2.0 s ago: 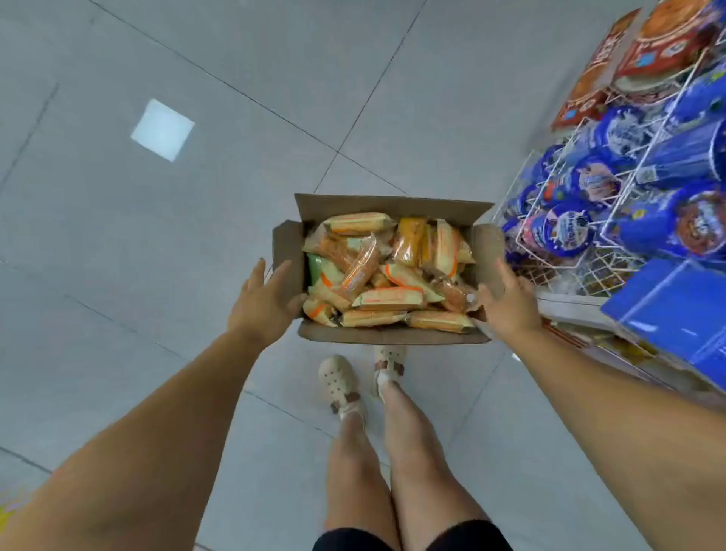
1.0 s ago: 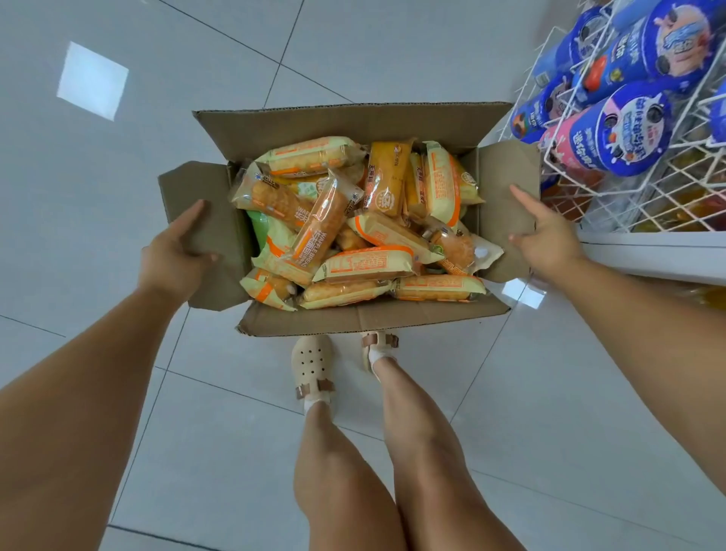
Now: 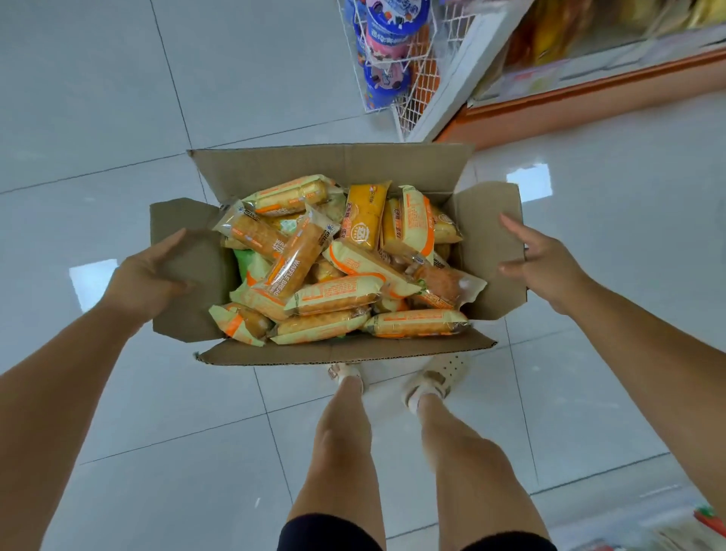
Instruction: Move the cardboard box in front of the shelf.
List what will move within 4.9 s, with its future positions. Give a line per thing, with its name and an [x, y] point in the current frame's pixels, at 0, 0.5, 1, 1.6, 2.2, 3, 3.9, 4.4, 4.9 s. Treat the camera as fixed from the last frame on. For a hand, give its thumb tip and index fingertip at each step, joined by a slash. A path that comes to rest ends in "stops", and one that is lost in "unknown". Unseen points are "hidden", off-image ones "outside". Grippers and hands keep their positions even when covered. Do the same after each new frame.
open cardboard box: [338, 256] [490, 282] [697, 337] outside outside outside outside outside outside
left hand: [193, 288]/[185, 231] [349, 257]/[375, 200] [589, 263]/[629, 214] outside outside outside outside outside outside
right hand: [498, 268]/[500, 213] [646, 356]/[666, 306] outside outside outside outside outside outside outside

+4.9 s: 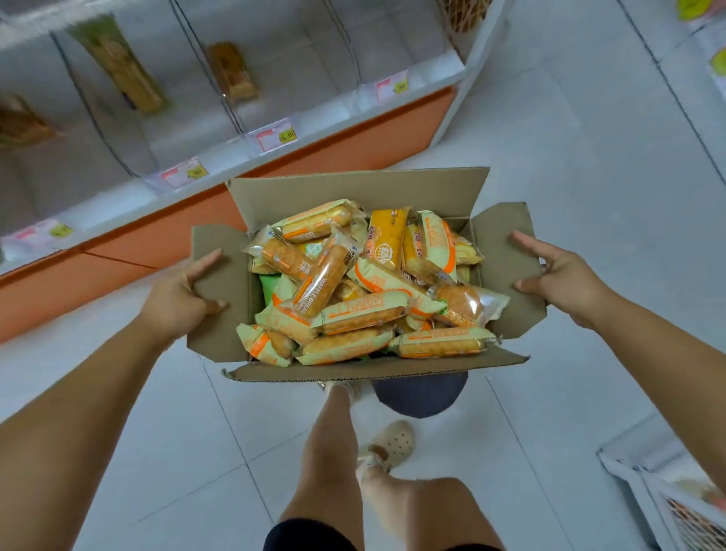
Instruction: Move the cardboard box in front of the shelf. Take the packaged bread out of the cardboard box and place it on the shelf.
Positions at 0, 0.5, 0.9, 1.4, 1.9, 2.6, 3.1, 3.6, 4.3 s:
open cardboard box: [365, 276] [323, 221] [332, 205] [334, 204] [328, 207] [335, 214] stops
long waffle bread packet: [324, 275] [324, 275] [324, 275] [324, 275] [324, 275] [306, 199] [308, 209] [328, 208] [323, 158]
long waffle bread packet: [438, 244] [438, 244] [438, 244] [438, 244] [438, 244] [344, 162] [368, 189] [389, 216] [356, 149]
left hand: [226, 302]/[223, 244] [205, 263]/[192, 210] [232, 260]/[215, 217] [249, 259]/[228, 221] [250, 255]/[234, 218] [315, 192]/[300, 176] [318, 211]/[290, 183] [338, 192]/[333, 171] [321, 134]/[331, 133]
right hand: [513, 280]/[510, 229] [454, 201]/[447, 159] [442, 168]/[429, 134] [423, 165]/[409, 132] [413, 175]/[398, 146] [344, 179]/[337, 163] [372, 192]/[356, 179] [374, 163]/[365, 175] [340, 148]/[335, 124]

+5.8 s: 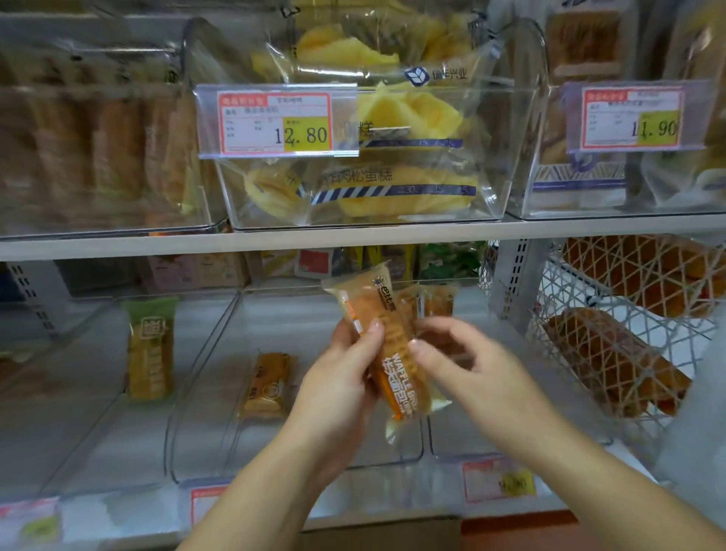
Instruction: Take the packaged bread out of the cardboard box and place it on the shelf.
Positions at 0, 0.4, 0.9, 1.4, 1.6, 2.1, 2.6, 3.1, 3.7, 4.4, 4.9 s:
long waffle bread packet: [387, 352] [488, 309] [476, 324] [477, 315] stops
long waffle bread packet: outside outside outside outside outside outside outside outside outside [383, 471] [459, 332]
long waffle bread packet: outside outside outside outside outside outside outside outside outside [266, 504] [301, 380]
left hand: [385, 330]/[397, 314] [446, 379]/[415, 315] [445, 384]/[415, 320] outside/[343, 537] outside outside outside outside outside [325, 512]/[302, 474] [325, 382]/[316, 362]
right hand: [405, 357]/[405, 324] [478, 324]/[487, 322] [466, 341]/[483, 338] [423, 433]/[412, 416] outside outside outside outside outside [367, 512]/[366, 453] [452, 351]/[456, 335]

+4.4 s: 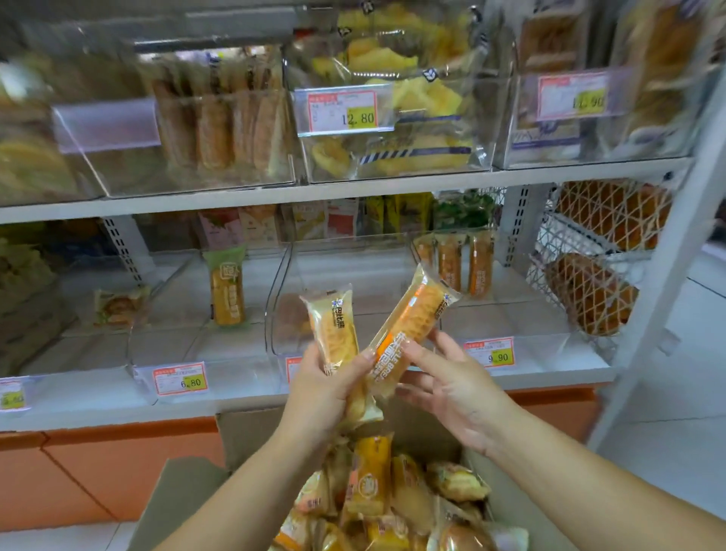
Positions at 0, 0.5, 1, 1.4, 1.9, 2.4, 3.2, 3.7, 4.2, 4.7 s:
long waffle bread packet: [411, 327] [464, 265] [435, 274] stops
long waffle bread packet: [339, 352] [352, 290] [359, 296] [359, 296] [459, 242] [457, 279] stops
long waffle bread packet: outside outside outside outside outside outside outside outside outside [434, 459]
long waffle bread packet: outside outside outside outside outside outside outside outside outside [333, 494]
left hand: [377, 346]/[359, 339] [369, 289]/[361, 280] [380, 298]/[367, 290] [362, 281]/[368, 283] [436, 272]/[414, 242] [449, 320]/[443, 273] [372, 480]/[384, 450] outside [337, 538]/[342, 549] [355, 491]/[359, 478]
right hand: [402, 342]/[399, 324] [458, 279]/[461, 269] [428, 290]/[440, 268] [442, 254]/[445, 251] [450, 260]/[457, 242] [455, 292]/[460, 287] [443, 377]/[435, 358] outside [454, 536]/[441, 534] [463, 467]/[442, 447]

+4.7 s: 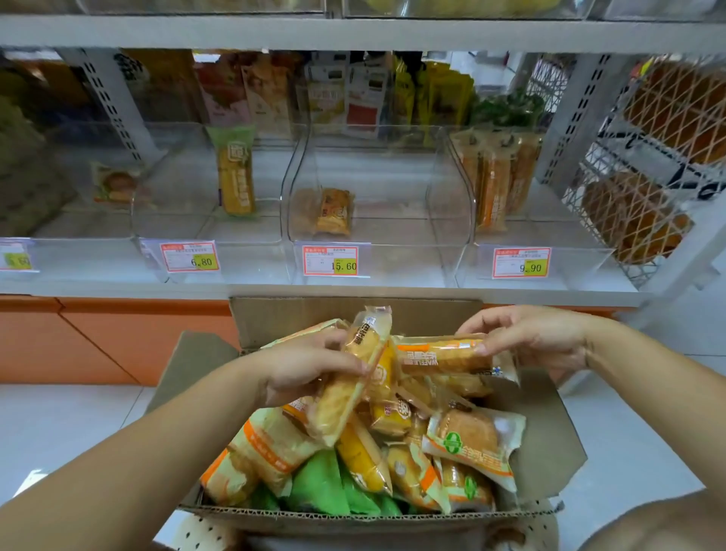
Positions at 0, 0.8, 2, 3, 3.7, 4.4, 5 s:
long waffle bread packet: [451, 356] [466, 265] [532, 185] stops
long waffle bread packet: [349, 375] [415, 279] [437, 184] [472, 196] stops
small yellow cake packet: [382, 370] [382, 370] [382, 370] [382, 370] [382, 370] [379, 370] [357, 335]
small yellow cake packet: [416, 382] [416, 382] [416, 382] [416, 382] [416, 382] [414, 384] [404, 348]
left hand: [371, 375]/[374, 365] [461, 293]/[439, 264] [462, 154]/[449, 158] [490, 215]/[493, 179] [409, 323]/[419, 308] [380, 383]/[368, 376] [364, 376]/[386, 349]
right hand: [483, 364]/[458, 347] [461, 277]/[448, 265] [518, 183]/[537, 176] [467, 215]/[467, 210] [470, 278]/[463, 280] [398, 371]/[418, 349] [405, 339]/[393, 330]

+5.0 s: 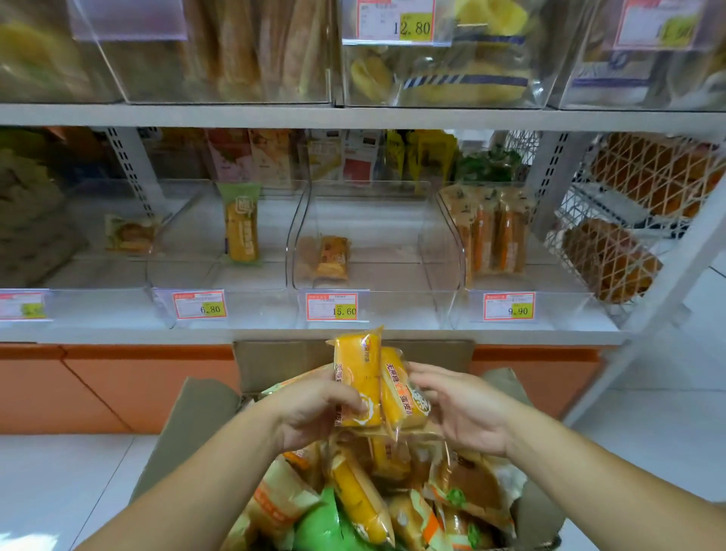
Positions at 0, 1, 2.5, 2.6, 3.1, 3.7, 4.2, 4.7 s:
small yellow cake packet: [357, 378] [282, 269] [404, 258] stops
small yellow cake packet: [403, 391] [363, 255] stops
small yellow cake packet: [388, 457] [388, 457] [388, 457] [388, 457] [388, 457] [391, 441] [376, 415] [341, 352]
small yellow cake packet: [453, 421] [453, 421] [453, 421] [453, 421] [452, 423] [439, 424] [419, 421] [396, 358]
left hand: [365, 419]/[386, 391] [283, 271]/[290, 266] [297, 257]/[288, 223] [299, 261]/[304, 234] [362, 411]/[366, 395] [403, 446]/[369, 429] [386, 427]/[365, 425] [337, 384]/[343, 342]
right hand: [403, 382]/[391, 372] [358, 258]/[364, 261] [380, 225]/[382, 217] [378, 223]/[373, 218] [440, 402]/[452, 400] [426, 433]/[436, 400] [428, 417]/[410, 393] [401, 356]/[407, 338]

